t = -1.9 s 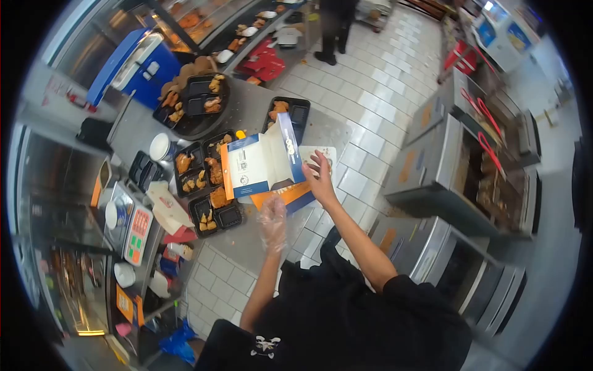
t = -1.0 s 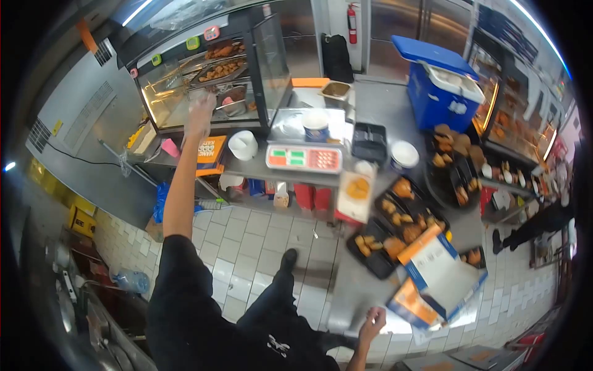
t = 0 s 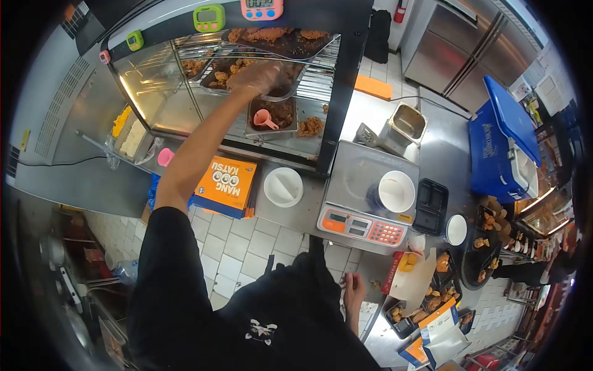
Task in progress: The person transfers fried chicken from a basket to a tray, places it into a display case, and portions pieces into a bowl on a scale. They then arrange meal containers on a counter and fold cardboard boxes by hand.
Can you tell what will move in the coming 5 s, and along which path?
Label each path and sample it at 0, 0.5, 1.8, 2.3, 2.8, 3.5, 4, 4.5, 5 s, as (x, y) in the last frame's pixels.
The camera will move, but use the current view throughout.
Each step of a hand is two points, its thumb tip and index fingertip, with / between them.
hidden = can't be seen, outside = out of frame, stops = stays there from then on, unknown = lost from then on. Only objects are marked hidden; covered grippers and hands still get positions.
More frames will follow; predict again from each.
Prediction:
small fried chicken piece: hidden (276, 70) (179, 203) hidden hidden hidden hidden hidden hidden
left hand: (281, 78)/(278, 74) (271, 85)/(277, 73) (157, 222)/(141, 208) (167, 229)/(170, 222) (184, 222)/(189, 221) (211, 233)/(215, 233) (250, 260)/(249, 255) (318, 364)/(318, 354) outside
right hand: (350, 274)/(346, 276) (340, 215)/(339, 218) (187, 204)/(184, 194) (185, 272)/(167, 264) (253, 224)/(253, 227) (263, 213)/(263, 210) (302, 277)/(305, 272) outside outside

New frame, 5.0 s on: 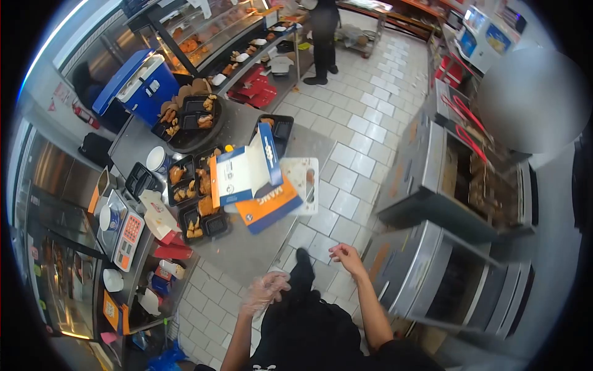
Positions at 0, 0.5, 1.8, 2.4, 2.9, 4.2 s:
orange and blue cardboard meal box: (246, 172) (246, 172) (266, 68) (263, 63) (239, 71) (250, 52)
black meal tray with rice and chicken: (255, 45) (255, 45) (255, 45) (255, 45) (261, 43) (278, 21)
left hand: (285, 280)/(288, 281) (329, 159)/(332, 167) (267, 63)/(261, 68) (260, 52)/(257, 56) (236, 62)/(234, 65) (242, 44)/(241, 49)
right hand: (335, 249)/(331, 252) (317, 118)/(315, 114) (292, 41)/(283, 39) (269, 32)/(265, 33) (266, 35)/(265, 34) (286, 13)/(286, 15)

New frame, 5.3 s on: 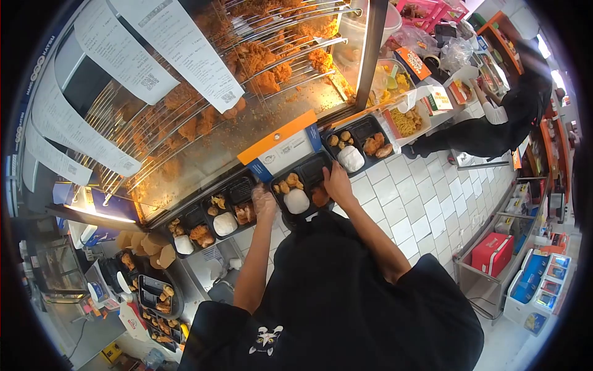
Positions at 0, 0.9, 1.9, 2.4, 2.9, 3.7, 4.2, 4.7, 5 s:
left hand: (268, 188)/(265, 183) (262, 184)/(264, 185) (278, 210)/(272, 195) (272, 203)/(271, 196) (289, 216)/(270, 194) (299, 216)/(268, 193) (298, 217)/(266, 191) (269, 207)/(263, 199) (278, 203)/(274, 197)
right hand: (327, 169)/(333, 161) (329, 164)/(331, 164) (332, 162)/(332, 154) (324, 156)/(325, 149) (338, 189)/(325, 173) (332, 201)/(317, 205) (350, 183)/(350, 182) (339, 188)/(341, 184) (340, 190)/(342, 185)

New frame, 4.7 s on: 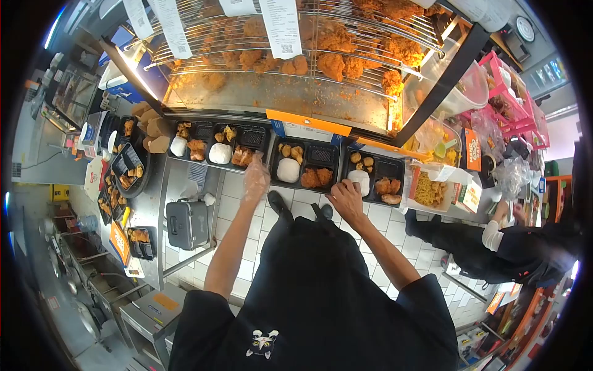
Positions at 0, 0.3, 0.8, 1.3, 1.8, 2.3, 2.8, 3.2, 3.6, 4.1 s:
orange and blue cardboard meal box: (120, 243) (120, 243) (120, 243) (120, 243) (119, 247) (121, 246) (87, 267) (104, 239) (151, 292) (189, 337)
left hand: (263, 167)/(263, 156) (272, 169)/(273, 162) (216, 206)/(220, 210) (136, 274)/(141, 272) (129, 275)/(131, 275) (150, 291)/(153, 290) (125, 300)/(126, 299) (145, 315)/(148, 313) outside outside
right hand: (329, 196)/(333, 194) (328, 198)/(333, 196) (313, 206)/(315, 197) (140, 237)/(140, 233) (130, 254)/(122, 248) (122, 249)/(122, 247) (86, 267)/(84, 265) (86, 245)/(88, 232) (137, 287)/(141, 283) (178, 340)/(181, 336)

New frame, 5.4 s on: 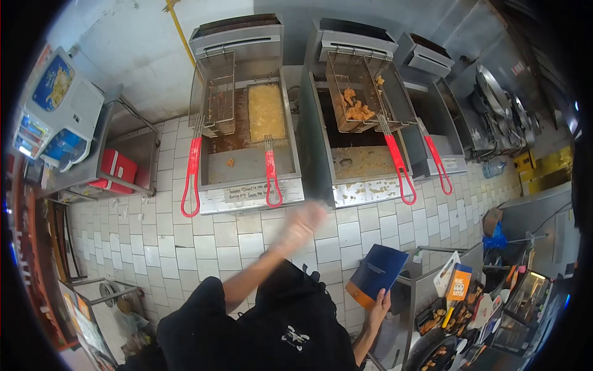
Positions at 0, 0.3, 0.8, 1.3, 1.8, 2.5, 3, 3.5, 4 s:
orange and blue cardboard meal box: (376, 276) (363, 266) (370, 319) outside outside outside outside outside outside
left hand: (322, 219)/(318, 213) (360, 277)/(358, 266) (366, 333)/(370, 317) outside outside outside outside outside outside
right hand: (384, 289)/(382, 282) (343, 287)/(354, 279) (349, 333)/(363, 321) outside outside outside outside outside outside

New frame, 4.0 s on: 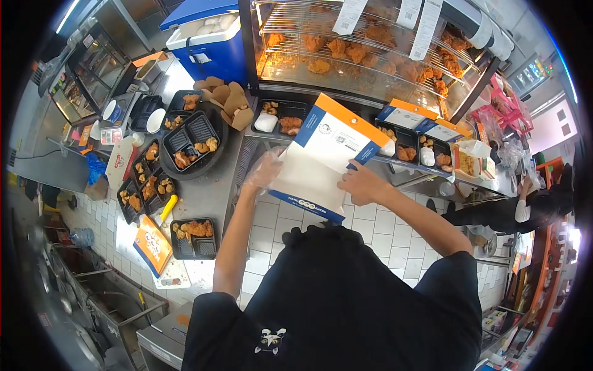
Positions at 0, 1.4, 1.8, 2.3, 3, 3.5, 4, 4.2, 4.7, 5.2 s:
orange and blue cardboard meal box: (324, 160) (328, 171) (258, 155) (243, 124) (278, 98) (341, 113) (350, 106) stops
black meal tray with rice and chicken: (334, 126) (334, 126) (335, 125) (337, 137) (344, 139) (354, 147) (343, 138) (344, 141) (350, 136) (350, 131)
left hand: (283, 164)/(289, 154) (283, 181)/(283, 187) (220, 193)/(224, 199) (209, 159)/(213, 162) (244, 117)/(246, 123) (307, 122)/(310, 123) (314, 118)/(318, 116) (321, 114)/(320, 115) (322, 114)/(322, 115) (317, 128)/(318, 116)
right hand: (353, 194)/(349, 190) (360, 199)/(355, 193) (339, 126)/(342, 125) (334, 146)/(335, 151) (354, 148)/(361, 148) (366, 159)/(372, 158) (350, 148)/(348, 148) (352, 151)/(352, 154) (346, 153)/(353, 150) (349, 150)/(355, 147)

